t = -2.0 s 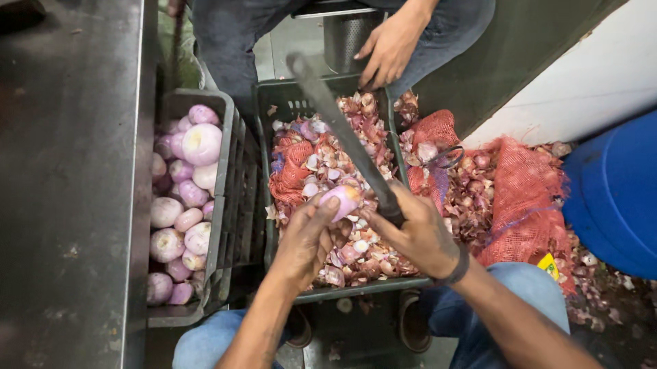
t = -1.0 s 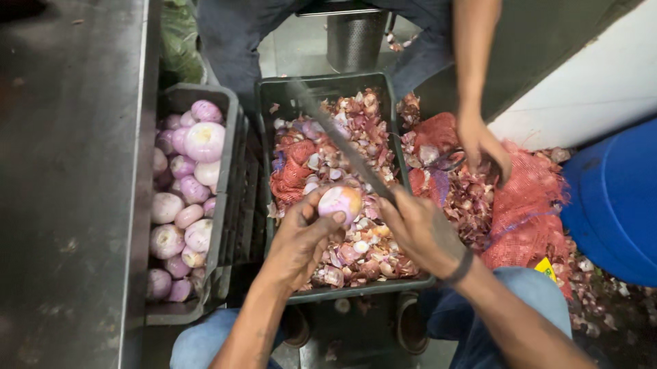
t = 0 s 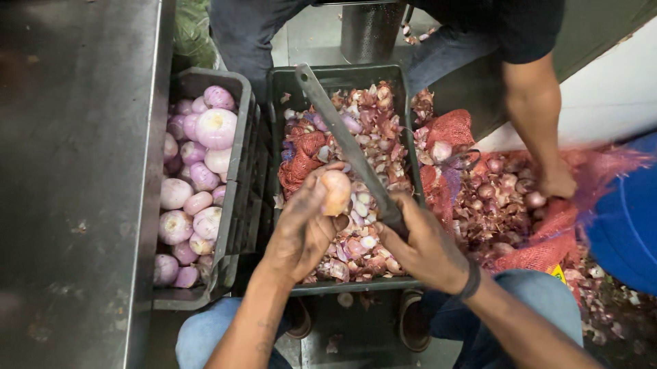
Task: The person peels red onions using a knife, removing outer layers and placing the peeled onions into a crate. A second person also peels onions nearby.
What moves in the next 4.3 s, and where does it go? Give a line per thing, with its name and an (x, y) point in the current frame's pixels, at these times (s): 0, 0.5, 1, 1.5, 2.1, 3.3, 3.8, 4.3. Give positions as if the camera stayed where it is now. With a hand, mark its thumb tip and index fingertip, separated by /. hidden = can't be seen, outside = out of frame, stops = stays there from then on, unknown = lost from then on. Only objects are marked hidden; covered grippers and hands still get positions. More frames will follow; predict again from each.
long steel knife: (354, 156) (356, 161) (327, 177) (344, 157) (334, 171) (350, 159) (372, 142) (388, 125)
purple onion with orange skin patch: (334, 192) (341, 188) (352, 205) (346, 200) (346, 200) (354, 205) (352, 204) (355, 212)
left hand: (327, 192)/(338, 163) (326, 189)/(346, 171) (366, 225)/(359, 181) (361, 223)/(344, 183) (359, 223)/(337, 187) (360, 220)/(350, 186) (364, 226)/(355, 191) (363, 232)/(358, 197)
right hand: (382, 226)/(386, 210) (366, 230)/(374, 218) (382, 229)/(390, 215) (385, 208)/(390, 209) (388, 210)/(400, 211) (383, 196)/(394, 193) (377, 210)/(384, 204) (389, 199)/(391, 196)

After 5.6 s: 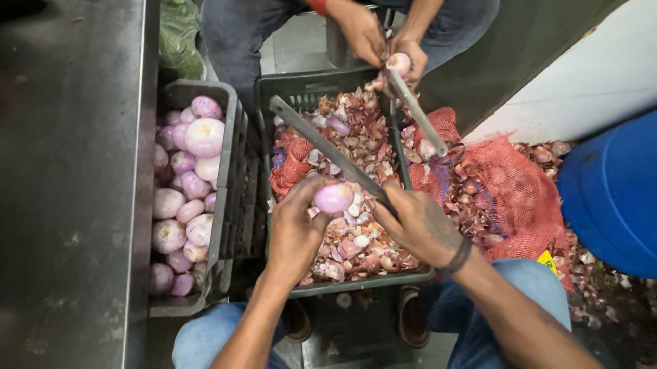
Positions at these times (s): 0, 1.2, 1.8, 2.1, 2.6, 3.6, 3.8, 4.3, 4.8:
long steel knife: (340, 160) (340, 156) (326, 159) (330, 149) (316, 168) (343, 148) (363, 126) (340, 166) (367, 129)
purple onion with orange skin patch: (334, 198) (330, 191) (330, 190) (333, 199) (328, 196) (331, 200) (340, 205) (339, 207) (348, 216)
left hand: (335, 214)/(332, 183) (325, 206)/(319, 172) (341, 202)/(330, 180) (338, 206)/(332, 185) (334, 201)/(331, 182) (344, 210)/(332, 185) (350, 222)/(343, 190) (346, 222)/(339, 192) (352, 235)/(350, 200)
right hand: (373, 203)/(382, 204) (369, 198)/(377, 204) (370, 207)/(378, 207) (364, 194)/(377, 199) (363, 200)/(371, 198) (364, 204)/(368, 191) (370, 191)/(372, 189) (372, 196)/(383, 193) (374, 195)/(378, 191)

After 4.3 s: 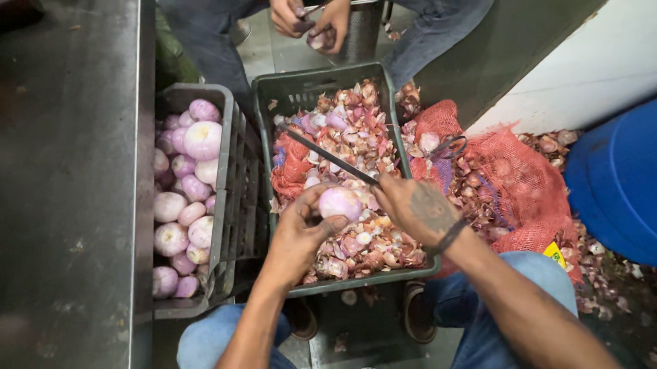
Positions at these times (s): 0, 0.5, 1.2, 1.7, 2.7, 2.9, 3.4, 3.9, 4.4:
long steel knife: (340, 163) (365, 125) (341, 157) (357, 144) (312, 177) (336, 152) (345, 147) (320, 174) (316, 171)
purple onion with orange skin patch: (340, 205) (348, 214) (340, 207) (346, 213) (336, 200) (341, 205) (335, 195) (334, 194) (326, 193)
left hand: (346, 220)/(339, 189) (353, 232)/(350, 198) (349, 229)/(345, 194) (361, 230)/(355, 187) (334, 202)/(340, 187) (340, 207)/(346, 191) (348, 214)/(337, 179) (351, 209)/(328, 173) (344, 202)/(315, 176)
right hand: (373, 193)/(384, 190) (374, 191)/(378, 187) (372, 207)/(377, 200) (371, 206)/(372, 199) (369, 209)/(382, 205) (374, 193)/(383, 190) (378, 195)/(385, 195) (367, 211)/(376, 202) (364, 211)/(370, 205)

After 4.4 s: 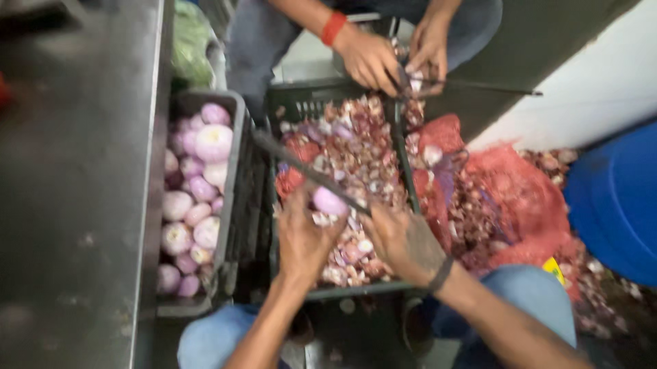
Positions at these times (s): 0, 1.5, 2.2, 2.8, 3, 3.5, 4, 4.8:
long steel knife: (320, 178) (329, 170) (326, 173) (320, 192) (340, 165) (349, 167) (368, 151) (339, 169)
purple onion with orange skin patch: (330, 200) (335, 207) (332, 212) (336, 219) (338, 219) (336, 213) stops
left hand: (346, 210)/(320, 183) (355, 216)/(333, 190) (354, 224)/(334, 200) (349, 239)/(335, 200) (354, 239)/(334, 199) (347, 240)/(335, 195) (348, 242)/(347, 196) (345, 239)/(344, 196)
right hand: (366, 219)/(372, 213) (370, 211)/(383, 220) (363, 210)/(376, 217) (371, 215)/(385, 218) (378, 205)/(391, 215) (373, 214)/(376, 206) (380, 207)/(382, 204) (374, 210)/(381, 205)

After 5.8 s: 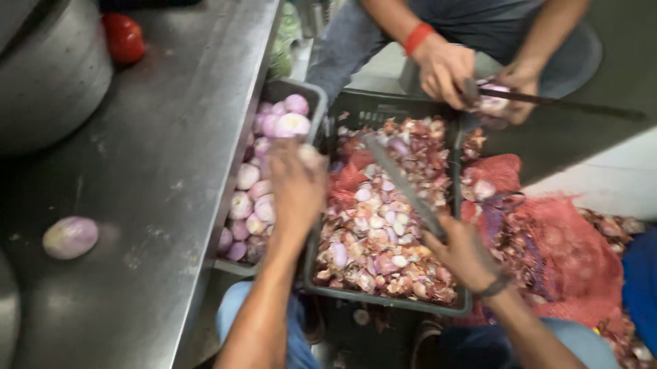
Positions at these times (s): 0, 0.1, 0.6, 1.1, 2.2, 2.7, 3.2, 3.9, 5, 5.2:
long steel knife: (409, 192) (399, 199) (389, 184) hidden hidden hidden (415, 187) (430, 174) (403, 219) (397, 230)
purple onion with orange skin patch: (307, 159) hidden hidden hidden hidden hidden hidden (272, 187) stops
pale pink onion: hidden hidden hidden hidden hidden hidden hidden (406, 229) (375, 221) (369, 217)
left hand: (317, 169)/(297, 147) (289, 166)/(272, 148) (381, 299)/(383, 288) (516, 320)/(519, 318) (522, 311)/(524, 301) (531, 310)/(528, 301) (435, 251)/(438, 260) (382, 206)/(385, 217) (360, 192)/(384, 209) (355, 189)/(379, 208)
right hand: (424, 235)/(429, 227) (415, 238)/(429, 233) (408, 244)/(407, 226) (393, 272)/(393, 258) (400, 275)/(399, 263) (417, 290)/(416, 277) (442, 242)/(447, 232) (419, 234)/(419, 212) (415, 272)/(402, 273) (409, 278)/(396, 280)

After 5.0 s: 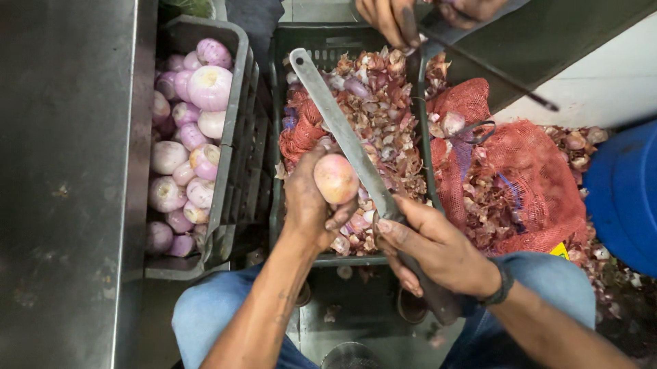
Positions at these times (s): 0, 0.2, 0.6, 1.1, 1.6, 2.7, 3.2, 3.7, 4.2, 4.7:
long steel knife: (364, 172) (360, 186) (359, 182) (365, 130) (392, 109) (364, 173) (364, 192) (359, 131) (389, 102) (369, 117)
pale pink onion: (336, 178) (328, 174) (356, 173) (331, 163) (366, 179) (352, 180) (352, 167) (323, 148) (377, 181) (366, 184)
left hand: (313, 147)/(344, 163) (307, 145)/(338, 163) (324, 147)/(351, 150) (359, 167)/(323, 150) (348, 156)/(373, 166) (315, 149)/(349, 161) (332, 153)/(359, 151) (312, 146)/(322, 125) (361, 174)/(377, 157) (361, 179)/(373, 172)
right hand: (384, 228)/(372, 231) (379, 237)/(366, 240) (372, 232)/(368, 241) (384, 201)/(388, 188) (392, 195)/(394, 185) (377, 233)/(365, 234) (371, 232)/(366, 236) (393, 196)/(401, 182) (382, 205)/(388, 164) (385, 201)/(396, 171)

